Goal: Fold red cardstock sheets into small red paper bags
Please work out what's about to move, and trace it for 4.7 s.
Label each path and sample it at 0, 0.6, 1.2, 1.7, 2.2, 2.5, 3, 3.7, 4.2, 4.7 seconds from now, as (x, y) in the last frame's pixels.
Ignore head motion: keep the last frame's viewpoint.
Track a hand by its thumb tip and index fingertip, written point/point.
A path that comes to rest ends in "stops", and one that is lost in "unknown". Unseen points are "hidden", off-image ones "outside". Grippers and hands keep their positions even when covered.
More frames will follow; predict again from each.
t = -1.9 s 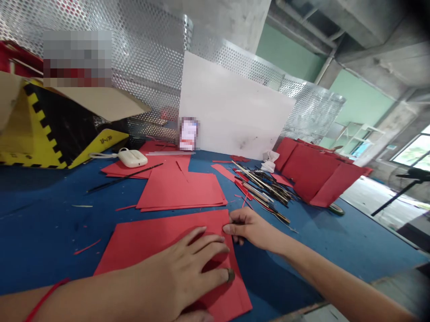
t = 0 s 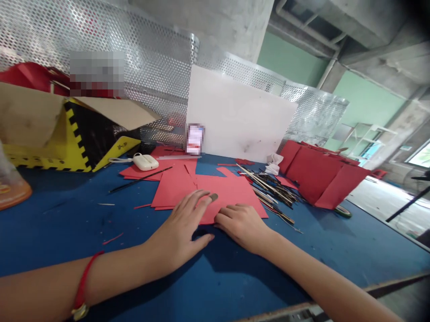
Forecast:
red cardstock sheet with trimmed edge: (228, 199) (225, 204) (226, 199) (225, 201) (225, 201) (225, 201) (224, 202) (226, 208) (232, 228) (231, 233)
stack of red cardstock sheets: (228, 200) hidden hidden hidden hidden hidden hidden (236, 190) stops
left hand: (210, 230)/(217, 202) (209, 233)/(204, 238) (207, 236)/(222, 236) (210, 244)/(217, 247) unknown
right hand: (217, 224)/(219, 224) (230, 233)/(231, 235) (223, 231)/(231, 225) (243, 231)/(246, 220) (247, 227)/(245, 222) (230, 239)/(207, 240) (243, 233)/(232, 242) (225, 232)/(223, 226) (223, 225)/(232, 228) (218, 223)/(228, 231)

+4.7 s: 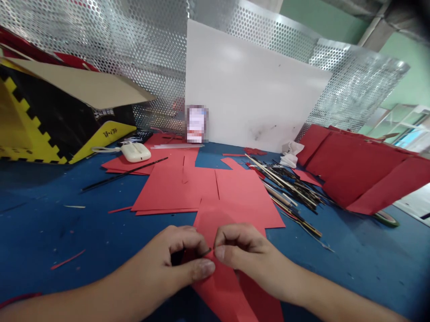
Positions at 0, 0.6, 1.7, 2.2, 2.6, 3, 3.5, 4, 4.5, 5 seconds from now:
red cardstock sheet with trimmed edge: (232, 268) (228, 269) (234, 272) (238, 273) (238, 272) (235, 270) (227, 274) (223, 273) (221, 264) (220, 251)
narrow red cardstock strip: hidden hidden hidden (216, 221) (218, 222) (228, 216) (228, 216) (233, 217) (235, 214) (239, 197)
left hand: (217, 264)/(198, 275) (214, 266)/(194, 278) (214, 258)/(209, 272) (213, 255)/(225, 250) (212, 252)/(224, 243) (215, 258)/(223, 246) (215, 267)/(216, 256) (214, 255)/(211, 255) (204, 234)/(206, 235) (199, 220)/(204, 227)
right hand: (212, 253)/(227, 266) (211, 250)/(224, 266) (220, 238)/(223, 252) (226, 231)/(236, 248) (228, 229)/(231, 236) (234, 224)/(233, 240) (232, 218)/(235, 241) (235, 209)/(247, 232) (247, 209)/(253, 226) (251, 195)/(252, 213)

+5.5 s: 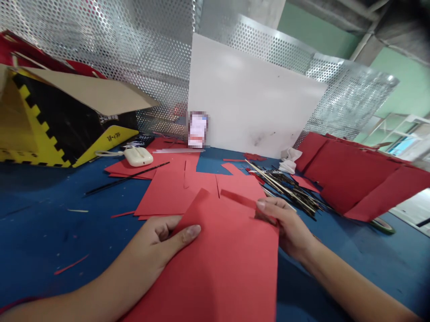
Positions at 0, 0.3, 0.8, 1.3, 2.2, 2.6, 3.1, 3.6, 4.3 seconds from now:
red cardstock sheet with trimmed edge: (215, 264) (216, 264) (218, 244) (216, 242) (211, 244) (209, 246) (207, 254) (207, 250) (207, 249)
stack of red cardstock sheets: (241, 186) (241, 186) (241, 186) (265, 211) (215, 253) (211, 253) (204, 267) (204, 271) (204, 264)
narrow red cardstock strip: (245, 202) (260, 193) hidden hidden (249, 196) (252, 199) (247, 195) (267, 178) (272, 188)
left hand: (209, 228)/(204, 244) (209, 227)/(206, 244) (203, 217)/(203, 218) (199, 219)/(201, 215) (184, 212)/(185, 199) (192, 222)/(189, 199) (189, 229)/(192, 200) (190, 230)/(192, 201) (190, 222)/(190, 198)
right hand: (258, 201)/(276, 223) (264, 187)/(274, 212) (278, 182)/(277, 183) (257, 203)/(256, 182) (239, 225)/(245, 220) (245, 207)/(254, 201) (259, 198)/(258, 202) (275, 179)/(273, 183) (254, 182)/(251, 182)

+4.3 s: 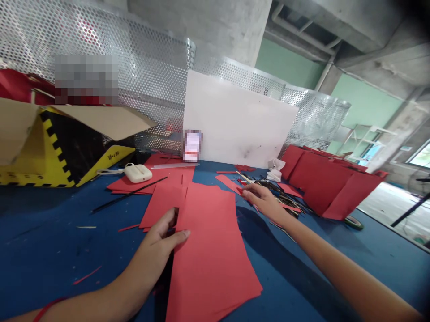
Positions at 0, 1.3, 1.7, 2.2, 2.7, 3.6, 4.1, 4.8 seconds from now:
red cardstock sheet with trimmed edge: (210, 249) (230, 229) (227, 233) (225, 228) (221, 246) (214, 282) (205, 286) (205, 286)
stack of red cardstock sheets: (211, 250) (228, 228) (226, 232) (224, 227) (221, 245) (214, 282) (205, 286) (205, 286)
narrow red cardstock strip: (259, 195) (281, 208) stops
red cardstock sheet: (165, 202) (165, 202) (165, 202) (165, 202) (165, 202) (165, 202) (187, 206) (179, 211)
left hand: (195, 226)/(192, 208) (194, 221)/(190, 215) (197, 226)/(198, 209) (204, 227)/(196, 214) unknown
right hand: (244, 191)/(242, 191) (255, 218)/(252, 204) (252, 226)/(252, 211) (245, 227)/(243, 211) (259, 213)/(254, 211) (239, 240)/(247, 244) (220, 205)/(220, 197) (215, 205)/(213, 194)

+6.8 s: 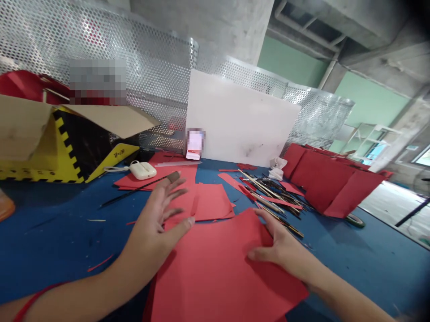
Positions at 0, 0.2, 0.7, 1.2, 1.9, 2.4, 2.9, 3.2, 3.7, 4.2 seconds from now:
stack of red cardstock sheets: (152, 300) (152, 300) (215, 280) (212, 267) (219, 214) (223, 216) (223, 215) (207, 196) (223, 187) (209, 227)
red cardstock sheet: (222, 268) (222, 271) (219, 279) (211, 267) (219, 214) (223, 216) (223, 215) (207, 196) (223, 187) (209, 227)
left hand: (196, 212)/(185, 177) (201, 235)/(202, 197) (206, 273)/(208, 221) (206, 222)/(190, 186) (196, 198)/(195, 193) (193, 202)/(197, 200) (195, 205)/(192, 200) (186, 194)/(188, 193) (192, 193)/(193, 187) (201, 210)/(200, 200)
right hand: (251, 252)/(248, 209) (249, 252)/(248, 212) (241, 260)/(226, 224) (238, 235)/(239, 228) (247, 209)/(245, 198) (253, 213)/(251, 201) (246, 237)/(242, 222) (242, 211)/(239, 212) (248, 202)/(248, 197) (239, 201)/(232, 205)

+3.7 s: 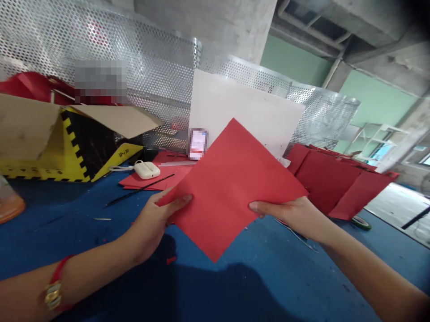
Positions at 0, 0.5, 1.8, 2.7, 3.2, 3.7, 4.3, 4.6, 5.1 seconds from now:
stack of red cardstock sheets: (228, 188) (215, 228) (224, 203) (248, 261) (204, 272) (189, 272) (193, 262) stops
red cardstock sheet: (228, 188) (215, 228) (224, 203) (247, 261) (204, 272) (189, 272) (193, 262) stops
left hand: (196, 194)/(197, 187) (206, 211)/(204, 200) (207, 215)/(207, 206) (194, 243)/(220, 234) unknown
right hand: (253, 204)/(253, 198) (244, 202)/(237, 206) (225, 234)/(224, 214) (270, 197)/(250, 206) (242, 242)/(239, 211) (235, 252)/(226, 216) (270, 213)/(271, 213) (286, 223)/(285, 223) (291, 201)/(283, 193)

